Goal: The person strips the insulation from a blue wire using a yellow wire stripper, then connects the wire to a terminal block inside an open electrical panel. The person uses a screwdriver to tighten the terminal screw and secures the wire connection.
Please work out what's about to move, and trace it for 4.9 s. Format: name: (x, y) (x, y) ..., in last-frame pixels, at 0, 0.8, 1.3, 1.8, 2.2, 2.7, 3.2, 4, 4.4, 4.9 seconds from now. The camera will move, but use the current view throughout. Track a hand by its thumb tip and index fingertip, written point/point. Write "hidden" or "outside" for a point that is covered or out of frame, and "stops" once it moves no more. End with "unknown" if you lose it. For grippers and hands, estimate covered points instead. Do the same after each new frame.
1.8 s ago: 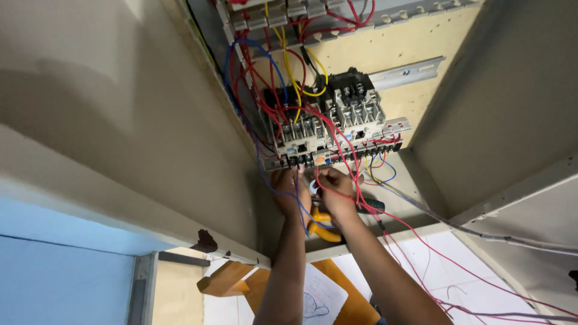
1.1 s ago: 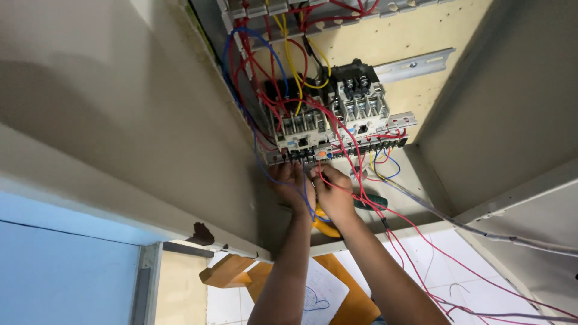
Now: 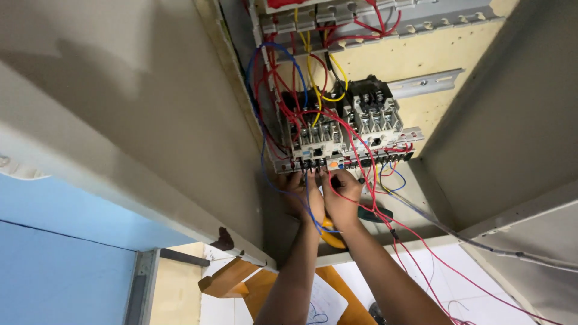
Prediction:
long blue wire: (263, 153) (263, 153) (263, 153) (263, 153) (263, 153) (272, 158) (273, 160) (282, 160) (263, 160) (266, 161)
left hand: (314, 170)/(314, 168) (306, 169)/(307, 162) (304, 172)/(308, 167) (308, 169)/(311, 168) (317, 165)/(315, 166) (304, 178)/(299, 175) (297, 213)/(295, 205) (322, 192)/(318, 191) (301, 192)/(299, 192) (295, 194)/(294, 193)
right hand: (323, 173)/(324, 178) (325, 171)/(325, 179) (329, 175)/(330, 180) (331, 174)/(331, 178) (331, 174)/(327, 174) (329, 194)/(325, 190) (310, 240)/(310, 228) (349, 220)/(336, 221) (322, 212)/(324, 201) (333, 210)/(333, 208)

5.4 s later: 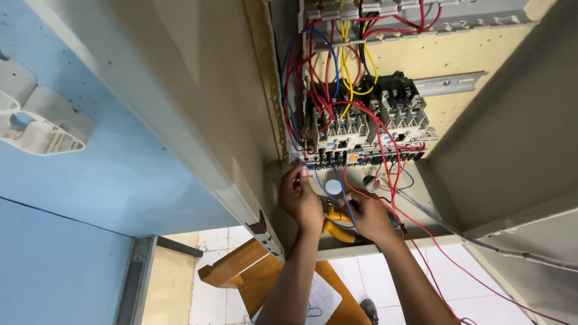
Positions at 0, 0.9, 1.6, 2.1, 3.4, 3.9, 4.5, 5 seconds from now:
long blue wire: (293, 144) (290, 145) (301, 137) (303, 139) (296, 140) (302, 144) stops
left hand: (305, 170)/(301, 166) (298, 177)/(288, 170) (314, 163)/(309, 159) (315, 157)/(314, 157) (327, 167)/(324, 167) (319, 163)/(321, 168) stops
right hand: (343, 204)/(341, 202) (339, 199)/(344, 203) (340, 202)/(337, 199) (335, 202)/(335, 199) (331, 201)/(333, 205) (332, 204)/(331, 204) (334, 195)/(331, 193) (335, 199)/(335, 197)

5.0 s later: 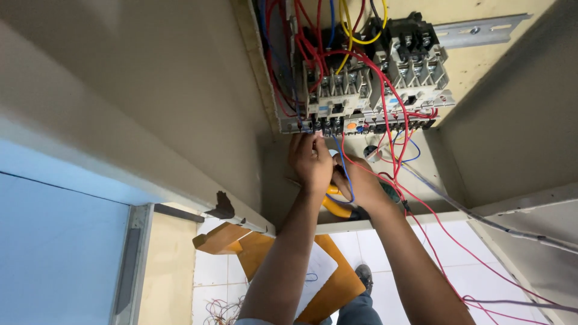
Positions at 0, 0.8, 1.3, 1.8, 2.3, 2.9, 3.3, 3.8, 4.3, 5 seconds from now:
long blue wire: (297, 113) (280, 106) (271, 111) (266, 115) (264, 116) (265, 117) (264, 117) (264, 119) (267, 119) (260, 118)
left hand: (317, 131)/(320, 136) (322, 146)/(319, 145) (325, 141)/(320, 140) (323, 141)/(325, 142) (325, 139)/(326, 141) (333, 143)/(333, 146) (328, 142)/(330, 146) (325, 143)/(329, 146) (331, 141)/(329, 143) (322, 143)/(323, 142)
right hand: (334, 173)/(334, 170) (332, 166)/(331, 163) (331, 154)/(329, 157) (332, 146)/(331, 152) (334, 158)/(333, 145) (337, 145)/(335, 152) (332, 150)/(330, 152) (329, 150)/(329, 154) (333, 149)/(336, 149) (326, 142)/(330, 151)

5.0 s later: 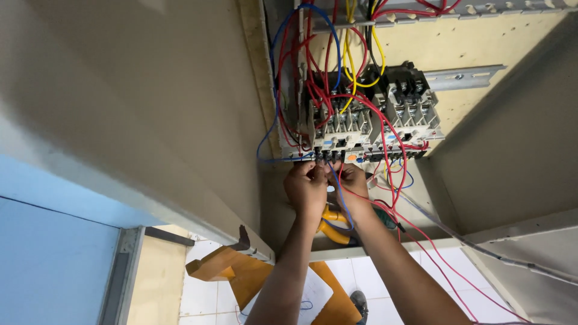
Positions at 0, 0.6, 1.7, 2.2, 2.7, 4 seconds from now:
long blue wire: (261, 143) (268, 144) (256, 146) (264, 151) (268, 153) (270, 156)
left hand: (319, 166)/(320, 166) (315, 168)/(318, 167) (308, 164)/(309, 161) (313, 168)/(307, 162) (309, 171)/(311, 167) (315, 166)/(303, 171)
right hand: (322, 166)/(326, 174) (321, 166)/(321, 171) (320, 163)/(322, 171) (320, 168)/(323, 172) (324, 167)/(326, 173) (347, 210)/(344, 194)

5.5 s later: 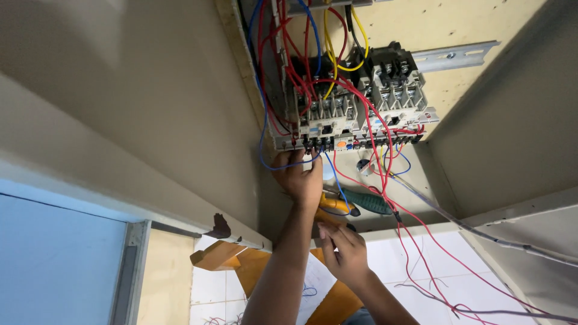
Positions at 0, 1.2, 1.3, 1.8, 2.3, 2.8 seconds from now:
left hand: (308, 149)/(306, 151) (308, 161)/(315, 151) (307, 159)/(312, 148) (308, 161)/(314, 151) (308, 159)/(312, 152) (305, 170)/(300, 174)
right hand: (326, 233)/(320, 227) (327, 233)/(321, 228) (328, 234)/(321, 231) (328, 233)/(320, 228) (327, 232)/(322, 225) (364, 216)/(361, 206)

